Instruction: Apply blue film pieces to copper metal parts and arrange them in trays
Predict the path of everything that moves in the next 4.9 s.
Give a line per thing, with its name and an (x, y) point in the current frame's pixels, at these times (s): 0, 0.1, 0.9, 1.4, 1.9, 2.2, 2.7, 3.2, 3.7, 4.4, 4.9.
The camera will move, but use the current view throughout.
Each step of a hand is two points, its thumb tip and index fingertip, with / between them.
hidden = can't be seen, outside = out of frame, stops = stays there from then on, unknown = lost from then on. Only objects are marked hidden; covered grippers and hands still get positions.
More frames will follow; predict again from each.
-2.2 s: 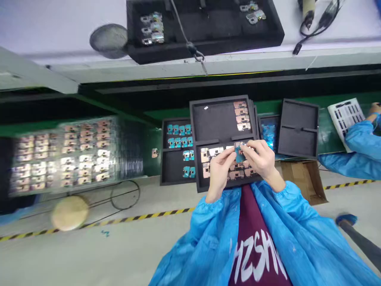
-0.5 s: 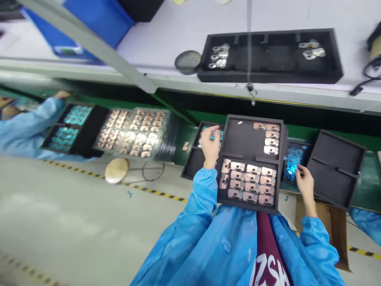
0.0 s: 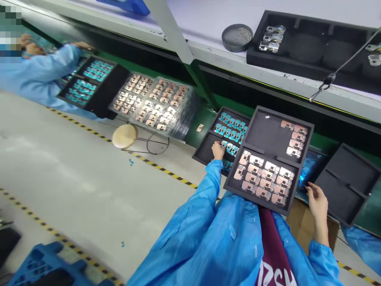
copper metal part: (224, 145) (224, 144) (273, 168) (286, 170) (289, 169) (280, 162) (282, 136) (285, 133) stops
copper metal part: hidden hidden hidden hidden hidden hidden hidden hidden hidden (226, 143) (267, 165)
blue film piece: hidden hidden (278, 168) (286, 170) (288, 177) (284, 174) (308, 173) (303, 169) hidden hidden hidden
left hand: (226, 147)/(223, 144) (225, 146)/(223, 144) (275, 170)/(271, 164) (286, 175)/(282, 173) (286, 175)/(283, 167) (280, 164)/(278, 159) (280, 134)/(283, 133) (278, 136)/(282, 135) (224, 136)/(224, 135) (225, 145)/(225, 144) (276, 170)/(274, 166)
right hand: (308, 187)/(308, 184) (309, 188)/(308, 184) (279, 172)/(279, 170) (295, 176)/(291, 168) (295, 178)/(288, 173) (292, 188)/(283, 184) (315, 174)/(312, 173) (308, 174)/(308, 169) (310, 182)/(312, 177) (314, 177)/(314, 170) (274, 167)/(269, 161)

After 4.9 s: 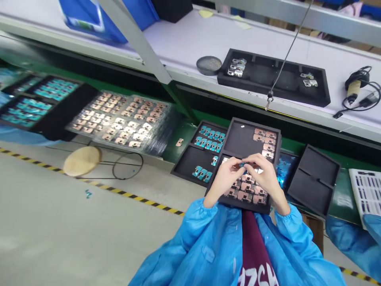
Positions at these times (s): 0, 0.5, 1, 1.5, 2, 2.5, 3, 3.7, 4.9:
copper metal part: (241, 164) (248, 163) (263, 163) (260, 164) (256, 149) (254, 148) (257, 145) stops
copper metal part: hidden hidden hidden hidden hidden hidden hidden (194, 165) (270, 167)
blue film piece: (242, 164) (250, 162) (263, 164) (261, 169) (286, 170) (282, 170) hidden hidden hidden
left hand: (248, 167)/(247, 164) (251, 165)/(250, 168) (263, 169)/(263, 167) (260, 167)/(258, 162) (255, 148)/(256, 147) (252, 149)/(252, 147) (230, 140)/(229, 136) (198, 165)/(194, 164) (270, 171)/(269, 168)
right hand: (246, 163)/(241, 160) (254, 163)/(250, 164) (268, 165)/(265, 160) (267, 172)/(262, 171) (291, 173)/(292, 173) (285, 170)/(285, 169) (286, 173)/(287, 170) (284, 174)/(285, 171) (274, 171)/(272, 165)

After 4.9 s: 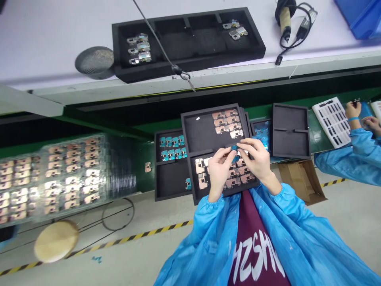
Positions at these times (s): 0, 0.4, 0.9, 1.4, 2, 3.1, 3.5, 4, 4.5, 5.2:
copper metal part: (234, 149) (236, 148) (216, 139) (221, 138) (224, 136) stops
copper metal part: hidden hidden hidden hidden hidden (179, 152) (223, 151) (228, 148) (221, 146) (205, 120)
blue film piece: (235, 150) (237, 154) (244, 155) (259, 140) hidden hidden hidden hidden hidden hidden
blue film piece: hidden hidden hidden hidden hidden (178, 152) (222, 150) (228, 150) (224, 151) (260, 138)
left hand: (236, 151)/(236, 149) (237, 153)/(237, 147) (216, 136)/(217, 136) (218, 142)/(218, 136) (179, 143)/(181, 138) (180, 152)/(175, 150) (224, 154)/(222, 154) (228, 152)/(229, 149) (218, 145)/(218, 142) (203, 127)/(204, 121)
right hand: (241, 149)/(236, 145) (243, 149)/(238, 149) (249, 156)/(246, 157) (262, 139)/(264, 141) (264, 141)/(264, 139) (236, 144)/(233, 136) (224, 146)/(225, 149) (234, 147)/(228, 145) (237, 159)/(230, 161) (265, 137)/(265, 136)

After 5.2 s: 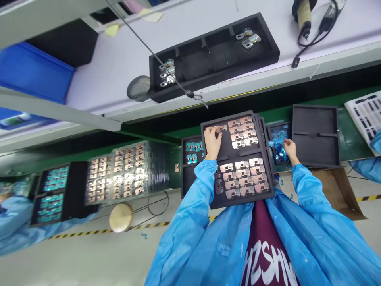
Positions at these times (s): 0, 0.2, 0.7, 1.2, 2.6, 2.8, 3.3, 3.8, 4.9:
copper metal part: hidden hidden hidden (198, 184) (239, 162) (240, 161) (236, 160) (224, 146) (225, 144)
blue film piece: hidden hidden hidden hidden (241, 163) (241, 162) (241, 166) (266, 149) (277, 139)
left hand: (219, 134)/(220, 129) (220, 130)/(223, 128) (177, 172)/(179, 170) (200, 178)/(198, 182) (238, 166)/(238, 162) (241, 167)/(239, 162) (237, 163)/(237, 158) (222, 143)/(225, 141) (223, 146)/(227, 142)
right hand: (283, 142)/(283, 141) (281, 144)/(280, 142) (273, 141)/(274, 142) (275, 139)/(275, 138) (245, 161)/(238, 159) (245, 162)/(240, 161) (248, 167)/(244, 169) (273, 150)/(276, 150) (281, 144)/(282, 139)

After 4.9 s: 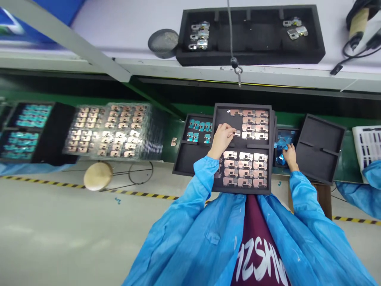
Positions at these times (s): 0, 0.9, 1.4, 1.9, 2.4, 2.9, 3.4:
copper metal part: (235, 132) (235, 120) stops
copper metal part: hidden (207, 151) (209, 152) (213, 157) (252, 158) (260, 157) (255, 150)
blue film piece: hidden hidden hidden (217, 155) (251, 157) (258, 157) (255, 157)
left hand: (232, 133)/(237, 132) (182, 140)/(184, 137) (211, 154)/(210, 153) (218, 158)/(216, 154) (250, 159)/(250, 156) (257, 160)/(258, 154) (252, 152)/(252, 148)
right hand: (284, 149)/(286, 144) (282, 144)/(282, 142) (285, 148)/(285, 144) (254, 158)/(251, 149) (252, 157)/(253, 155) (263, 154)/(260, 153) (263, 166)/(255, 163)

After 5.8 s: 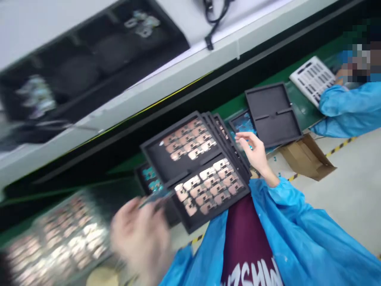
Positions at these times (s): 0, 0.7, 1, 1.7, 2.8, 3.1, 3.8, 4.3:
copper metal part: (156, 199) (225, 164) (221, 164) (212, 160) (181, 160) stops
metal part with blue film: hidden hidden hidden hidden hidden hidden (187, 182) (137, 223)
blue film piece: (156, 199) (223, 166) (216, 167) (210, 171) hidden hidden hidden hidden
left hand: (159, 198)/(154, 189) (222, 173)/(220, 167) (217, 170)/(217, 172) (203, 168)/(207, 161) (163, 172)/(167, 166) (151, 209)/(154, 202) (191, 185)/(188, 186) (146, 215)/(146, 216)
right hand: (239, 139)/(235, 135) (221, 174)/(222, 166) (218, 165)/(218, 167) (218, 172)/(214, 175) unknown

